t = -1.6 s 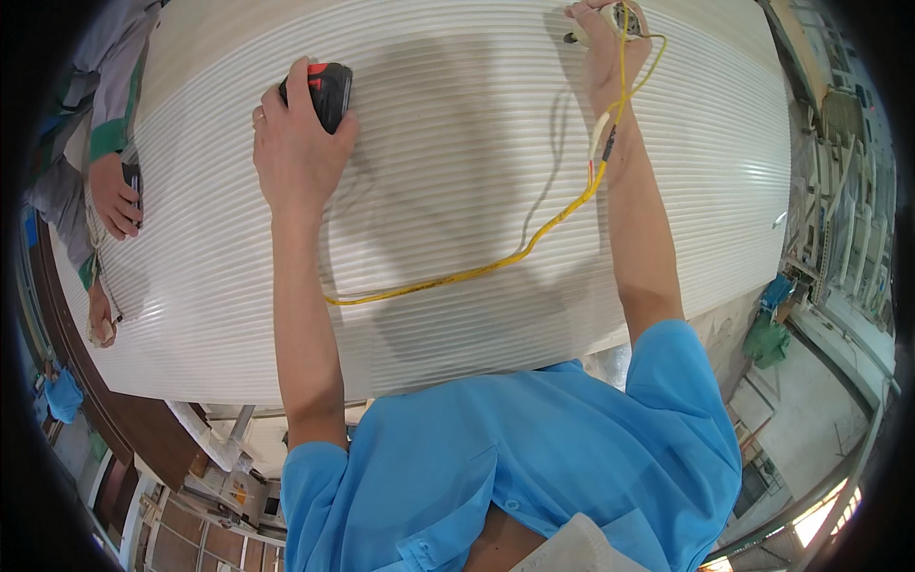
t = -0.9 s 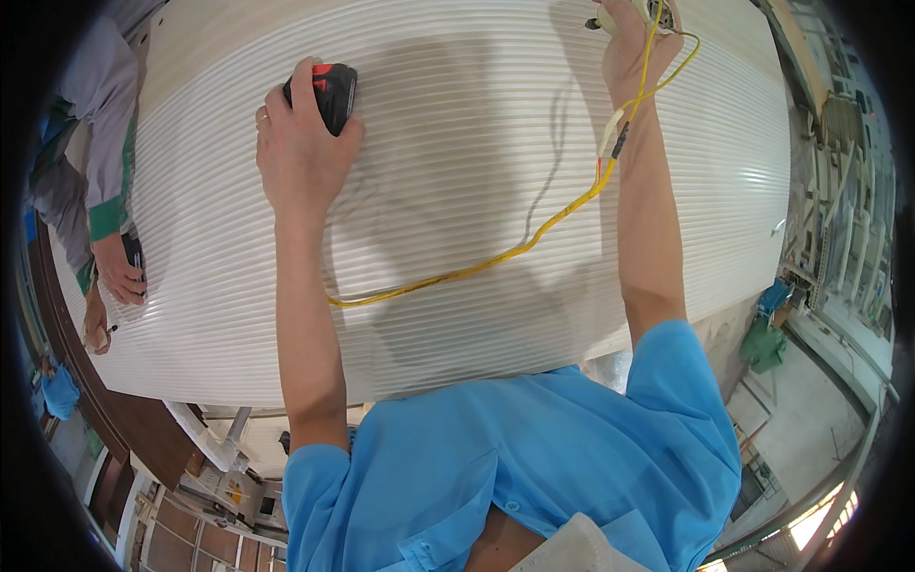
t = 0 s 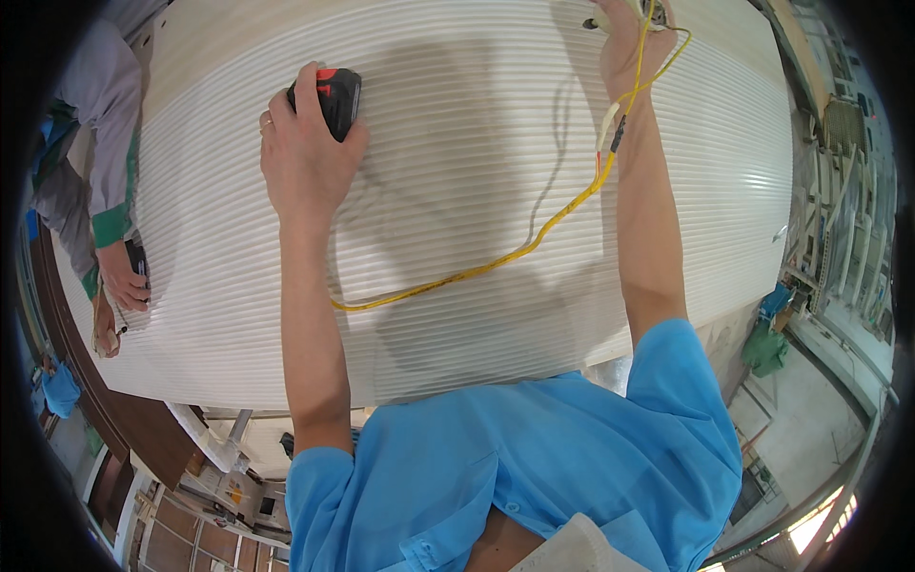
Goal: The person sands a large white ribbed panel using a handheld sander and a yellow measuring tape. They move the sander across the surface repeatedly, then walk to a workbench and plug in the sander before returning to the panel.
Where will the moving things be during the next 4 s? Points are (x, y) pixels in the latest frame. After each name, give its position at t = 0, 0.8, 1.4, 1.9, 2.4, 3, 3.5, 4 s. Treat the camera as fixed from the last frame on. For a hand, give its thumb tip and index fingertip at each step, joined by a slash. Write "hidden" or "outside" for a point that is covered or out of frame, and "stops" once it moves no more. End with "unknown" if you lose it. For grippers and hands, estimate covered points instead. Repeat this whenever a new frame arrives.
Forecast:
black and red battery pack: (330, 102) (332, 101) (334, 97) (333, 99) (332, 99) (327, 101) (328, 100) (338, 74)
cream handheld rotary sander with yellow cord: (636, 11) (614, 3) outside outside outside outside (679, 61) (746, 202)
left hand: (353, 123)/(316, 66) (349, 124)/(318, 67) (353, 120)/(320, 64) (354, 120)/(319, 65) (351, 124)/(320, 66) (348, 125)/(313, 66) (349, 124)/(313, 66) (356, 100)/(318, 48)
right hand: outside outside outside outside outside outside outside (756, 167)/(763, 159)

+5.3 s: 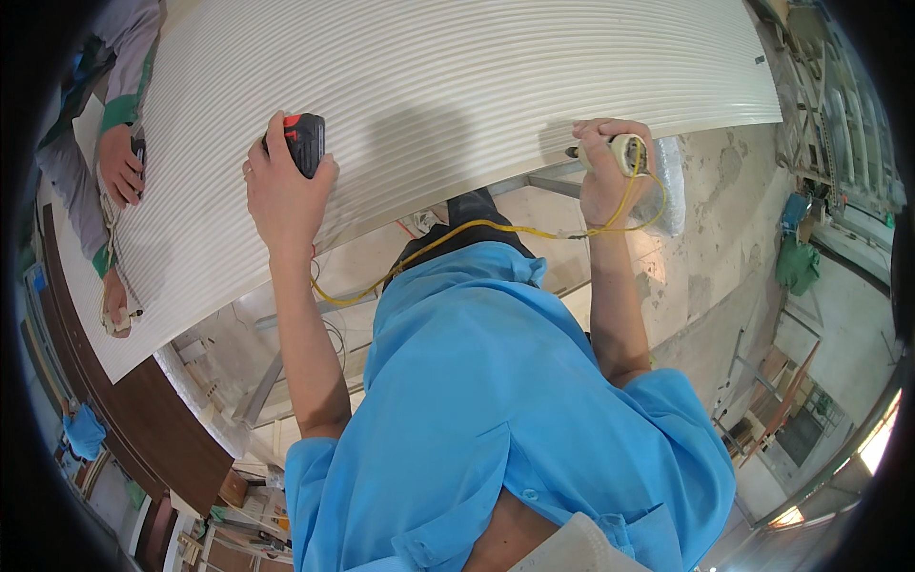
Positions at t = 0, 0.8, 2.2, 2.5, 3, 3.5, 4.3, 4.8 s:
cream handheld rotary sander with yellow cord: (622, 153) (593, 145) (606, 123) (586, 110) (593, 97) (599, 85) (596, 63) (573, 58)
right hand: (587, 133)/(604, 128) (555, 132)/(571, 125) (559, 109)/(578, 102) (552, 96)/(567, 90) (550, 86)/(566, 81) (549, 76)/(566, 70) (546, 55)/(562, 49) (535, 51)/(549, 44)

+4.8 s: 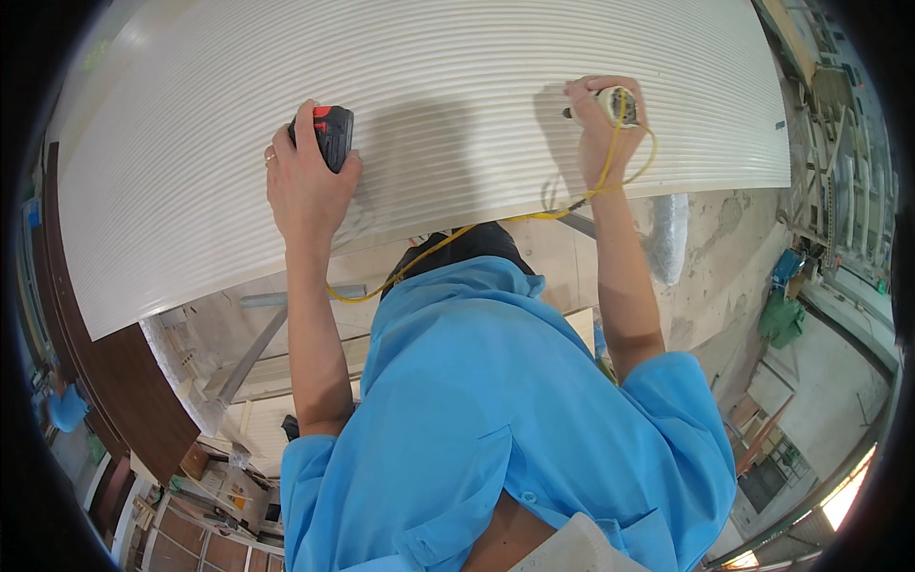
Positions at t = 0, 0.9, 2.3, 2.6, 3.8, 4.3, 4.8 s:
black and red battery pack: (326, 136) (325, 133) (323, 119) (323, 114) (325, 80) (331, 52) (338, 26)
cream handheld rotary sander with yellow cord: (612, 106) (604, 90) (591, 68) (588, 60) (579, 47) (582, 40) (584, 32)
left hand: (345, 158)/(310, 105) (345, 153)/(309, 100) (340, 140)/(307, 88) (340, 136)/(308, 83) (343, 98)/(311, 51) (351, 71)/(318, 26) (355, 46)/(323, 4)
right hand: (577, 92)/(592, 88) (567, 75)/(581, 71) (555, 51)/(568, 47) (552, 44)/(566, 41) (544, 33)/(559, 31) (544, 29)/(558, 25) (544, 23)/(556, 19)

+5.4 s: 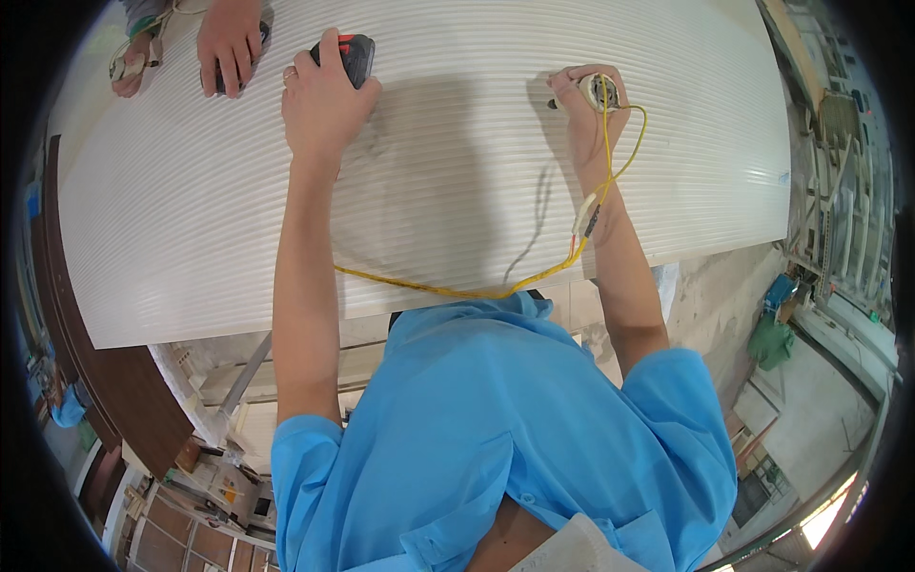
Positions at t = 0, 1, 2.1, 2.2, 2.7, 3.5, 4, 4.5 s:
black and red battery pack: (347, 60) (349, 55) (350, 49) (350, 49) (352, 42) (353, 33) stops
cream handheld rotary sander with yellow cord: (595, 92) (614, 75) (597, 56) (589, 57) (590, 49) (606, 35) (593, 31) (588, 25)
left hand: (365, 81)/(331, 32) (368, 77)/(334, 29) (368, 70)/(337, 24) (368, 68)/(336, 22) (370, 62)/(339, 16) (372, 54)/(342, 9) stops
right hand: (559, 76)/(574, 72) (574, 60)/(587, 55) (561, 44)/(574, 39) (556, 44)/(570, 39) (550, 38)/(564, 34) (563, 22)/(578, 18) (556, 19)/(568, 14) (551, 12)/(564, 9)

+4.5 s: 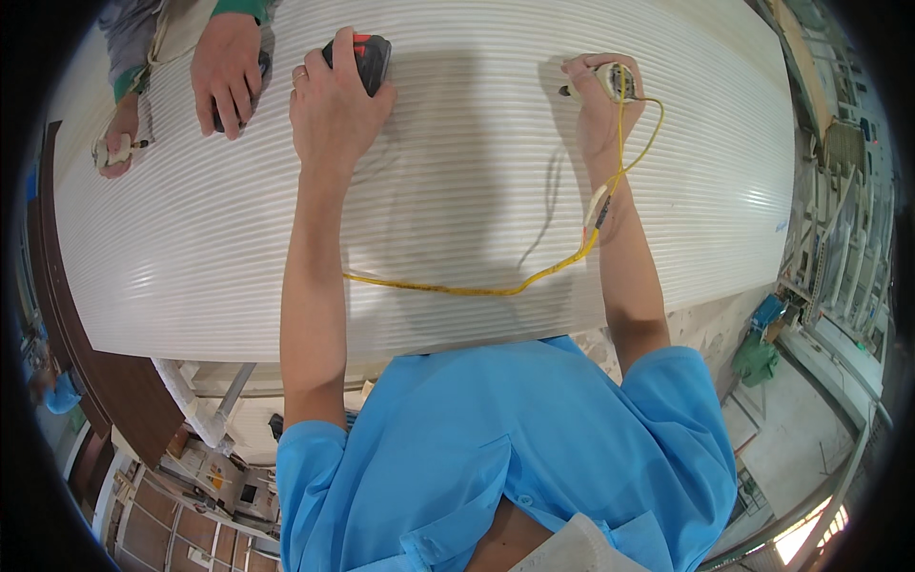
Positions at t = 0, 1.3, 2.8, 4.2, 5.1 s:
black and red battery pack: (362, 63) (367, 61) (365, 55) (368, 49) (369, 46)
cream handheld rotary sander with yellow cord: (610, 82) (612, 54) (598, 30) (604, 7) outside
left hand: (380, 85)/(350, 32) (382, 82)/(356, 31) (383, 76)/(354, 24) (385, 71)/(357, 19) (385, 67)/(359, 13)
right hand: (574, 63)/(588, 60) (576, 38)/(589, 35) (562, 18)/(573, 14) outside outside

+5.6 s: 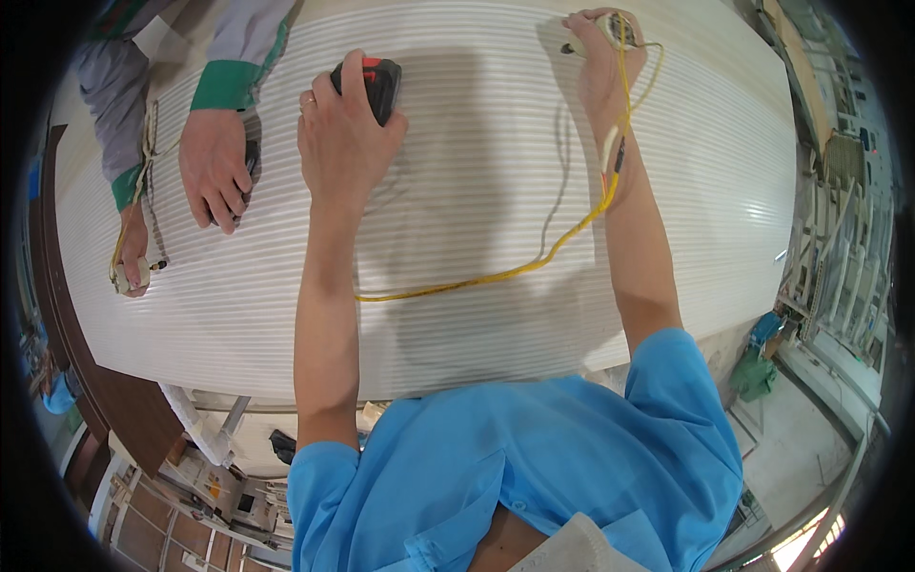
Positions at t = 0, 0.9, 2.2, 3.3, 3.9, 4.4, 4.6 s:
black and red battery pack: (370, 89) (371, 87) (374, 84) (370, 218) (312, 302) stops
cream handheld rotary sander with yellow cord: (610, 31) (606, 14) outside (716, 365) (516, 385) (550, 386) (545, 385)
left hand: (388, 112)/(360, 55) (389, 111)/(361, 53) (390, 109)/(364, 50) (384, 232)/(365, 173) (331, 316)/(297, 275) stops
right hand: (575, 15)/(585, 16) (569, 2)/(578, 1) outside (736, 353)/(744, 344) (480, 370)/(498, 371) (521, 363)/(538, 364) (516, 364)/(534, 363)

